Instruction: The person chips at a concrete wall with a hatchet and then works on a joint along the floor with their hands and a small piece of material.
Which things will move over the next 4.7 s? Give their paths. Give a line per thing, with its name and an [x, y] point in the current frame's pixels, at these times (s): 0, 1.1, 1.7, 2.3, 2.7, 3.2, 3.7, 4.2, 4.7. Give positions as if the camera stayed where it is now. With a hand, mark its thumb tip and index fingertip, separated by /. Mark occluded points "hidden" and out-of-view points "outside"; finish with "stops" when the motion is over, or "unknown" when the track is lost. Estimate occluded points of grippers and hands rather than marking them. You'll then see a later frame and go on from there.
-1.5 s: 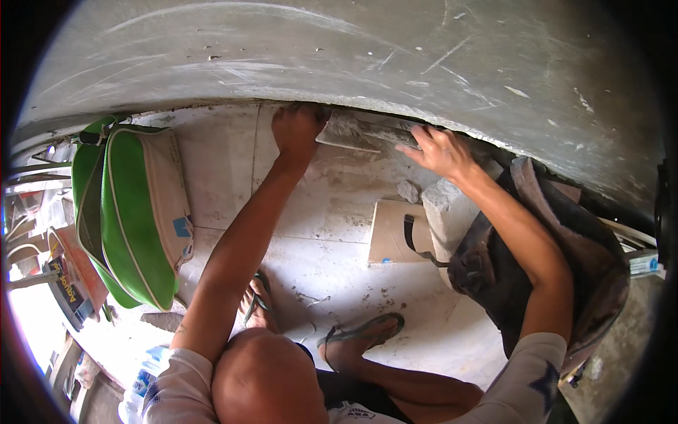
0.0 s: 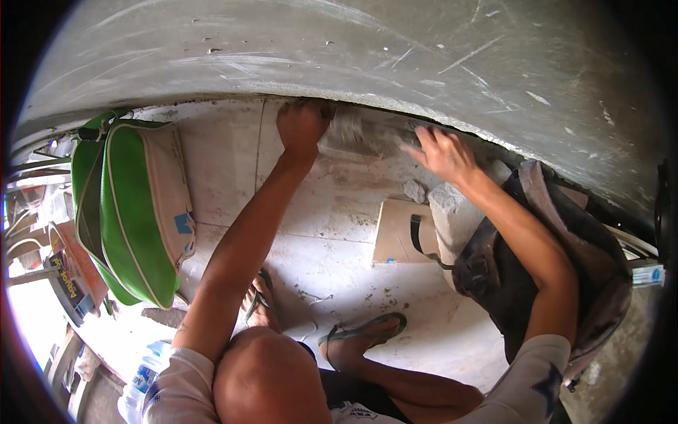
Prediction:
wooden-handled hatchet: [388, 135] [326, 218] [261, 283] [250, 294] [290, 305] [292, 335] [292, 335] [292, 335] hidden
left hand: [341, 106]/[322, 113] [346, 110]/[332, 109] [365, 99]/[375, 101] [364, 102]/[360, 103] [355, 96]/[355, 96] [345, 78]/[346, 81] [343, 293]/[353, 272] [323, 294]/[324, 256] [324, 332]/[323, 279]
right hand: [408, 153]/[423, 136] [396, 210]/[415, 183] [338, 279]/[355, 266] [315, 272]/[334, 261] [316, 270]/[335, 260] [340, 325]/[342, 321] [296, 293]/[295, 286] [298, 254]/[299, 227] [298, 270]/[300, 226]

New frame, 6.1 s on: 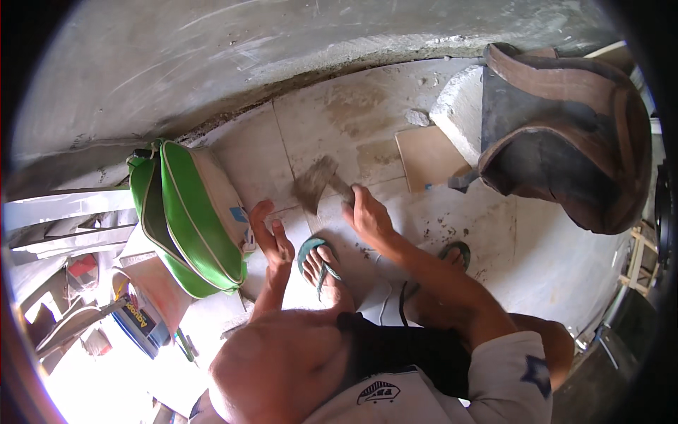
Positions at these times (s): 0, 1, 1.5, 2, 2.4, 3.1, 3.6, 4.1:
wooden-handled hatchet: [340, 188] [305, 118] [306, 117] [306, 112] [296, 111] [297, 111] [306, 119] [307, 110]
left hand: [280, 219]/[271, 205] [286, 304]/[277, 298] [291, 319]/[283, 315] [295, 330]/[286, 325] [289, 319]/[281, 314] [283, 306]/[276, 301] stops
right hand: [339, 204]/[349, 187] [331, 105]/[313, 107] [329, 106]/[313, 107] [328, 103]/[313, 105] [322, 103]/[306, 107] [328, 102]/[309, 102] [339, 106]/[317, 107] [335, 98]/[313, 99]

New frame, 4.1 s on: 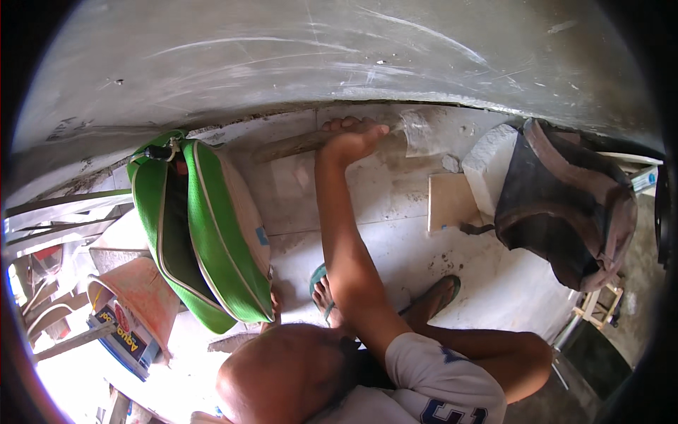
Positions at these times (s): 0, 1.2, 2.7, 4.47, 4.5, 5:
wooden-handled hatchet: [355, 132] [397, 243] [373, 268] stops
left hand: [278, 317]/[269, 312] [377, 139]/[372, 95] [377, 217]/[381, 194] [416, 251]/[412, 249] [417, 252]/[413, 248] [435, 206]/[427, 192]
right hand: [386, 128]/[358, 120] [332, 216]/[348, 211] [379, 298]/[381, 298] [442, 197]/[437, 185] [443, 198]/[439, 187] [438, 215]/[438, 209]

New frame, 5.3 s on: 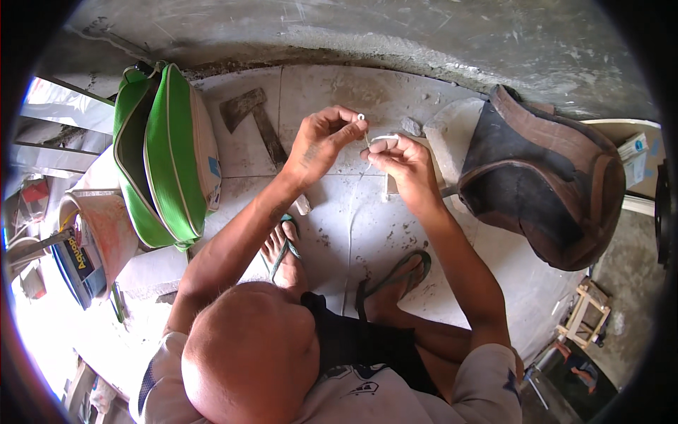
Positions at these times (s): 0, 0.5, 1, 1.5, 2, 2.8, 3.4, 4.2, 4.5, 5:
white string: [368, 145] [362, 146] [349, 146] [378, 166] [370, 160] [359, 173] [369, 168] [359, 172] [360, 172] [349, 179]
left hand: [362, 124]/[361, 125] [353, 116]/[353, 122] [321, 97]/[315, 95] [376, 161]/[377, 160] [374, 159]/[372, 163] [362, 170]/[355, 165] [367, 170]/[365, 173] [349, 169]/[348, 165] stops
right hand: [372, 157]/[372, 149] [370, 155]/[370, 137] [361, 161]/[359, 164] [382, 147]/[381, 150] [381, 142]/[379, 143] [366, 163]/[364, 164] [383, 161]/[382, 143] [371, 175]/[367, 179] [372, 174]/[366, 178] [357, 179]/[347, 193]

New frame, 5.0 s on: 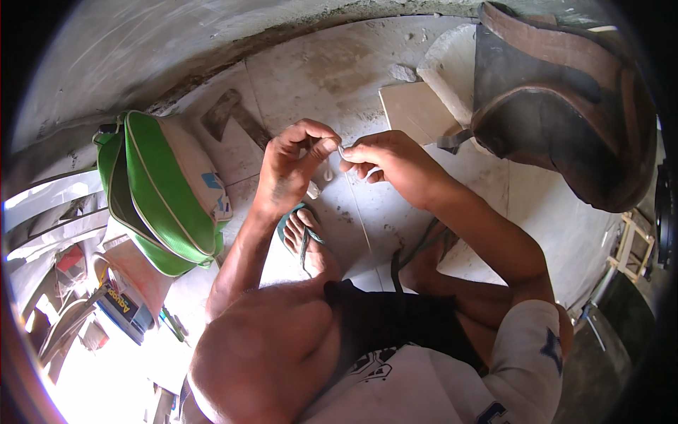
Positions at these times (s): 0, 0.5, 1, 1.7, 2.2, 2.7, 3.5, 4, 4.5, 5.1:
white string: [339, 155] [334, 152] [336, 139] [365, 77] [328, 77] [310, 67] [318, 43] [320, 41] [337, 167] [337, 186]
left hand: [334, 143]/[335, 141] [328, 140]/[330, 137] [326, 123]/[329, 122] [343, 86]/[350, 89] [317, 94]/[315, 97] [292, 75]/[294, 78] [314, 42]/[307, 44] [308, 39]/[308, 41] [309, 36]/[305, 40] [316, 41]/[312, 51]
right hand: [347, 153]/[342, 170] [347, 148]/[355, 141] [341, 132]/[345, 126] [374, 41]/[372, 47] [338, 45]/[339, 53] [323, 43]/[327, 47] [325, 31]/[331, 30] [325, 32]/[327, 31] [324, 30]/[329, 29] [339, 42]/[344, 45]

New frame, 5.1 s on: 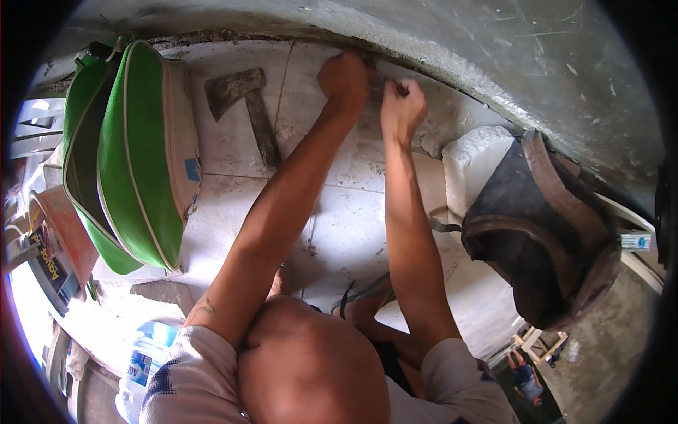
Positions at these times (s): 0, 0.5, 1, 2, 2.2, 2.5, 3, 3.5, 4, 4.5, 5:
white string: [316, 217] [340, 183] [344, 179] [337, 198] [333, 199] [339, 200] [338, 204] [338, 195] [344, 183] stops
left hand: [369, 63]/[357, 69] [353, 76]/[357, 56] [365, 76]/[369, 59] [364, 71]/[368, 57] [369, 65]/[364, 58] [369, 68]/[364, 66] [373, 59]/[370, 58] [369, 60]/[365, 55] [367, 75]/[373, 55] [373, 85]/[368, 74] [337, 118]/[340, 98]
right hand: [393, 80]/[394, 85] [380, 89]/[387, 82] [378, 69]/[378, 55] [356, 125]/[359, 126] [351, 127]/[356, 127] [356, 127]/[360, 127] [351, 136]/[358, 137] [348, 131]/[357, 129] [385, 83]/[385, 55] [386, 82]/[390, 60] [289, 172]/[302, 153]

